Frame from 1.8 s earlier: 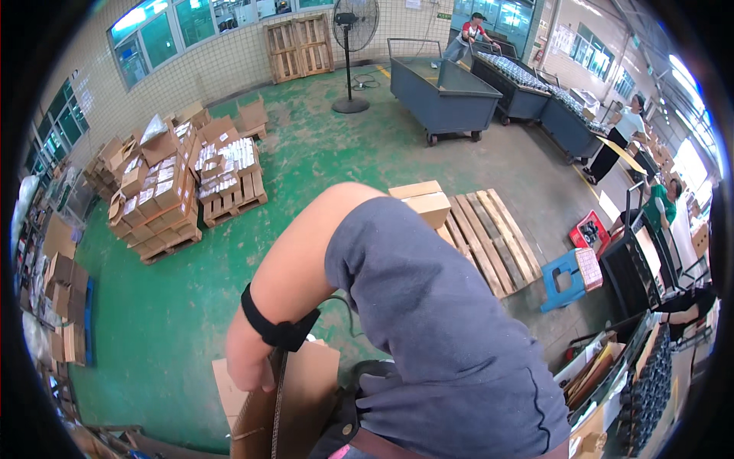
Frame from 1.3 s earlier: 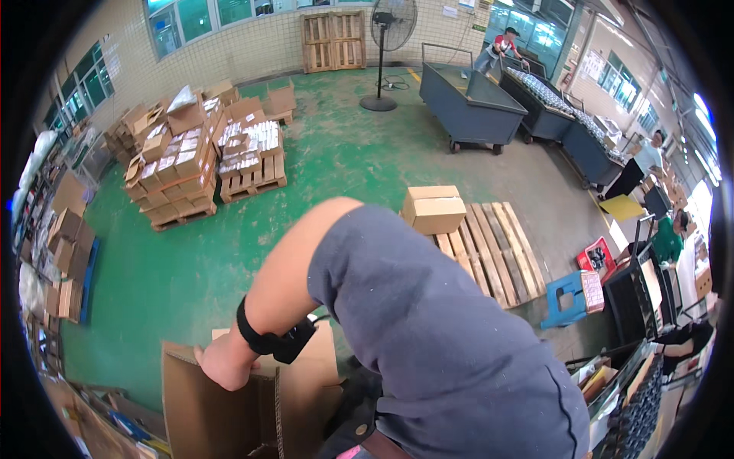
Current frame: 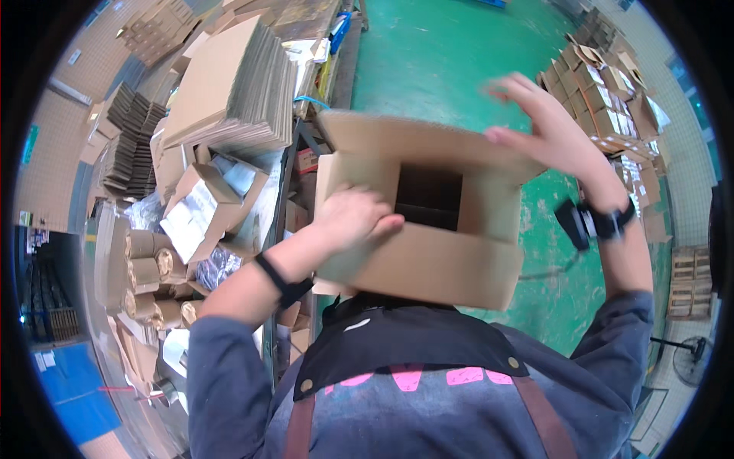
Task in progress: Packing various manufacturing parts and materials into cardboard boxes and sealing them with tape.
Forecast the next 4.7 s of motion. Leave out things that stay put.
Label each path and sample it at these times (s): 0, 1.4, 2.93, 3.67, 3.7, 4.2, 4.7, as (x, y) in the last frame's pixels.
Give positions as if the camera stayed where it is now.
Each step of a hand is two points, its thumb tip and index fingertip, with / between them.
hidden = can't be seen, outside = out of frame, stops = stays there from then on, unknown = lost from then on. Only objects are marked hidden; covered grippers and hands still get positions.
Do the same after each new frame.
large cardboard box: (422, 212) (406, 234) (402, 244) (397, 236) (397, 236) (415, 227) (392, 251)
blue tape dispenser: hidden (225, 356) (435, 244) (454, 249) (450, 248) (345, 235) (379, 235)
left hand: (396, 226)/(378, 219) (373, 212)/(337, 184) (350, 215)/(334, 192) (421, 227)/(429, 230) (423, 228)/(429, 231) (342, 223)/(347, 222) (354, 196)/(384, 183)
right hand: (490, 151)/(490, 134) (486, 209)/(475, 178) (481, 243)/(447, 205) (476, 253)/(459, 220) (475, 253)/(456, 220) (378, 246)/(339, 216) (391, 248)/(401, 209)

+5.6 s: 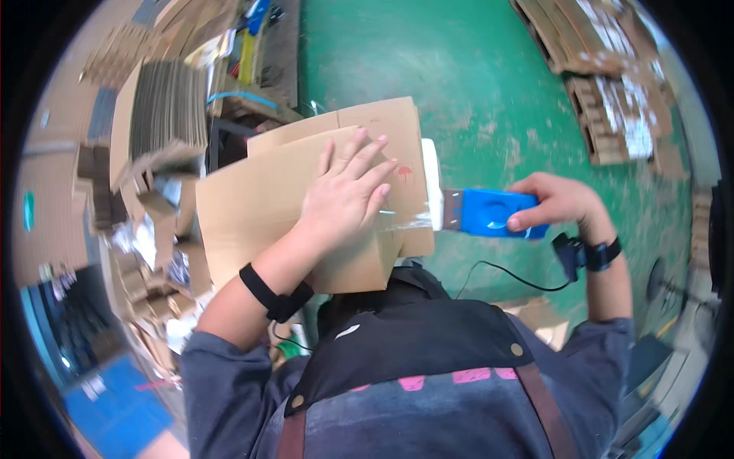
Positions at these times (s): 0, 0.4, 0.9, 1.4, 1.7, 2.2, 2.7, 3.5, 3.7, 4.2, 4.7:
large cardboard box: (298, 212) (336, 215) (302, 200) (338, 142) (302, 190) (304, 196) stops
blue tape dispenser: (493, 213) (480, 186) (415, 169) (495, 184) (423, 235) (172, 351) (183, 356) hidden hidden hidden (192, 345)
flat cardboard sheet: (124, 120) (124, 120) (124, 120) (124, 120) (124, 120) (124, 120) (129, 120) (251, 275) (281, 299) (215, 245) (182, 274)
cardboard grid divider: hidden hidden hidden hidden hidden hidden hidden (132, 197) (146, 185) (104, 220) (110, 222)
left hand: (387, 188)/(392, 162) (397, 249)/(392, 222) (169, 207)/(190, 196) (172, 268)/(197, 231) (211, 243)/(233, 229) (195, 350)/(204, 332) (222, 348)/(223, 345) (138, 194)/(144, 200) (156, 179)/(161, 181) (93, 230)/(92, 230) (97, 252)/(100, 239)
right hand: (512, 221)/(509, 218) (427, 215)/(429, 198) (396, 181)/(415, 177) (455, 202)/(464, 178) (422, 225)/(432, 215) (206, 379)/(191, 354) (151, 143)/(141, 121) (364, 412)/(429, 383) (410, 419)/(414, 400) (377, 206)/(399, 196) (310, 212)/(332, 184)

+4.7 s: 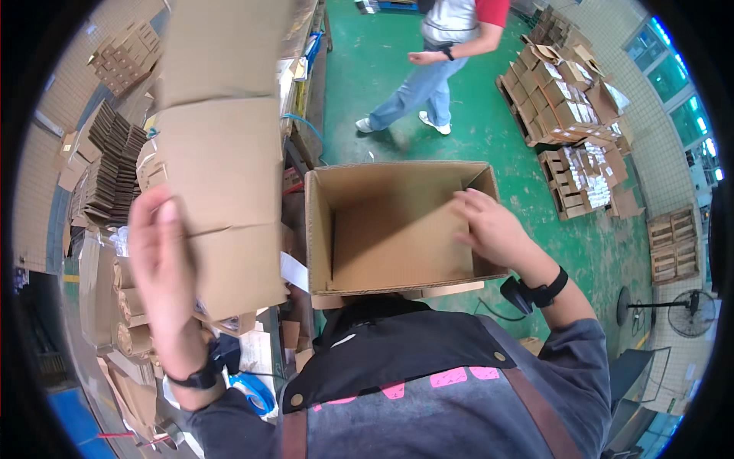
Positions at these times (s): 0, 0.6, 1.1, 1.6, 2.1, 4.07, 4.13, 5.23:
large cardboard box: (401, 229) (401, 229) (401, 229) (401, 229) (401, 229) (381, 231) (380, 233) (360, 373)
cardboard grid divider: (220, 166) (418, 179) (413, 230) (397, 230) (402, 246) (369, 259) (369, 259) hidden
left hand: (168, 205)/(175, 188) (428, 191)/(410, 162) (387, 223)/(383, 243) (376, 225)/(371, 231) (380, 260)/(374, 274) (392, 302)/(379, 294) (403, 301)/(383, 290) outside
right hand: (457, 227)/(468, 209) (408, 250)/(414, 148) (440, 195)/(430, 213) (412, 204)/(409, 222) (399, 231)/(402, 218) (405, 196)/(392, 185) (459, 158)/(438, 155) (509, 212)/(491, 177)

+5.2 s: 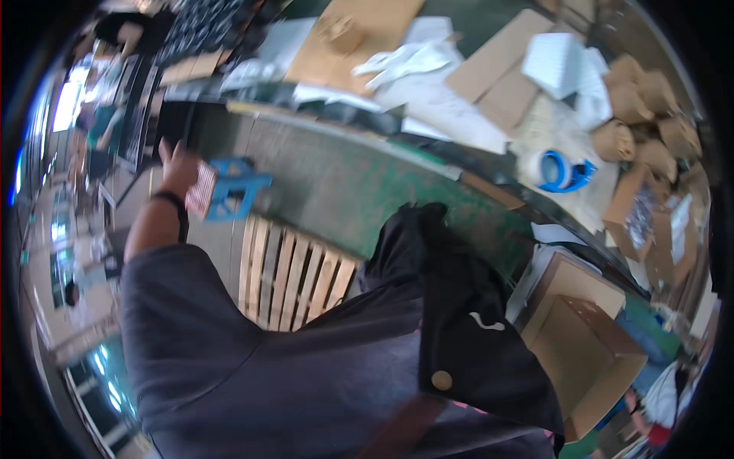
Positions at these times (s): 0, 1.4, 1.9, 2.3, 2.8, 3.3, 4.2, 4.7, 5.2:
left hand: (192, 181)/(192, 165) (287, 258)/(292, 255) (214, 140)/(216, 117) (363, 227)/(322, 200) (359, 299)/(357, 297) (196, 297)/(201, 290) (246, 177)/(255, 186) unknown
right hand: (591, 448)/(597, 439) (542, 352)/(540, 343) (524, 294)/(517, 287) (307, 231)/(305, 249) (391, 205)/(383, 192) (559, 264)/(556, 256) (546, 275)/(543, 267) unknown

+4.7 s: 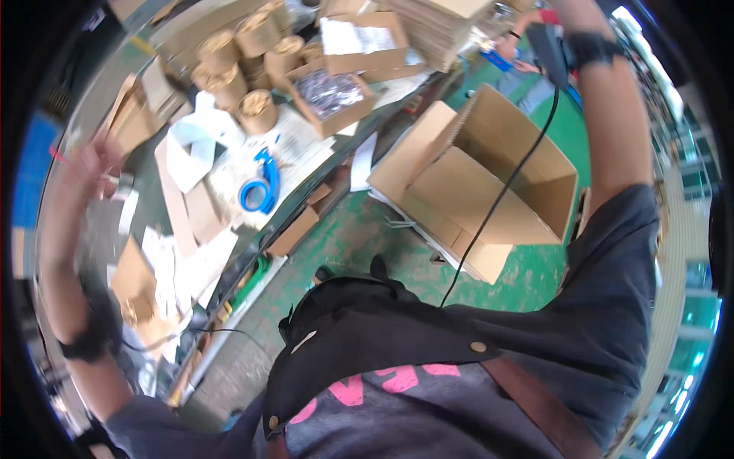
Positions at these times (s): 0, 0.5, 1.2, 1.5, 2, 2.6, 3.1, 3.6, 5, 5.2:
cardboard grid divider: hidden (492, 171) (492, 171) (492, 171) (492, 171) (459, 188) (456, 195) (458, 187) (485, 168) (485, 168)
left hand: (97, 156)/(114, 141) (463, 368)/(470, 363) (497, 293)/(491, 287) (377, 219)/(384, 209) (445, 170)/(450, 172) (444, 179)/(442, 177) (446, 179)/(443, 178) (446, 179)/(444, 178) (406, 104)/(399, 92) (279, 112)/(251, 88)

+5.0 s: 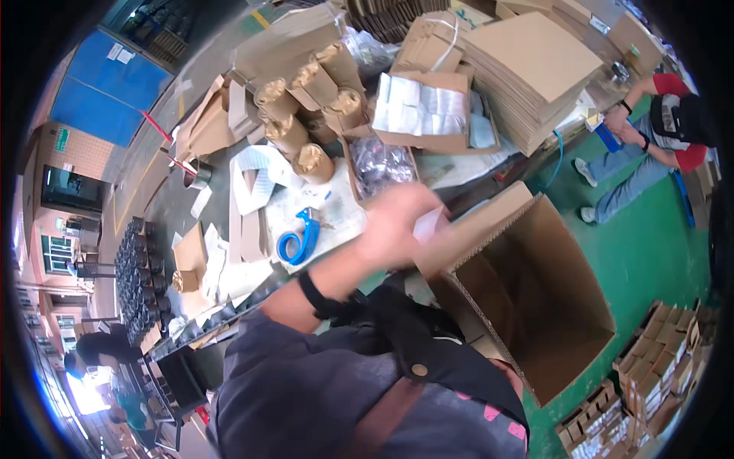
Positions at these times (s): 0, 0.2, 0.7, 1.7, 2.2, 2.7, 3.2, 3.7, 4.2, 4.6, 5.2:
brown paper-wrapped cylinder: (313, 163) (307, 168) (309, 174) (427, 186) (493, 263) hidden hidden hidden (480, 262) stops
brown paper-wrapped cylinder: (313, 86) (313, 86) (295, 86) (510, 240) stops
brown paper-wrapped cylinder: (337, 64) (337, 64) (337, 64) (337, 64) (337, 64) (337, 64) (337, 64) (337, 55) (552, 276) (530, 281) (545, 269)
brown paper-wrapped cylinder: (275, 100) (275, 100) (275, 100) (275, 100) (275, 100) (273, 101) (270, 103) (272, 106) (325, 91) (534, 262) (523, 298)
left hand: (426, 221)/(421, 205) (327, 169)/(304, 137) (327, 186)/(331, 161) (417, 243)/(412, 124) (488, 281)/(516, 250) (520, 287)/(525, 272) (296, 101)/(275, 78) (287, 109)/(272, 84) (279, 97)/(286, 50) (512, 292)/(543, 235) (527, 318)/(537, 288)
right hand: (500, 377)/(495, 365) (455, 363)/(451, 348) (280, 108)/(282, 72) (503, 259)/(518, 229) (521, 249)/(524, 236) (573, 273)/(565, 264) (332, 83)/(334, 47) (319, 58)/(348, 21) (569, 269)/(557, 265) (520, 288)/(549, 274) (661, 315)/(656, 294)

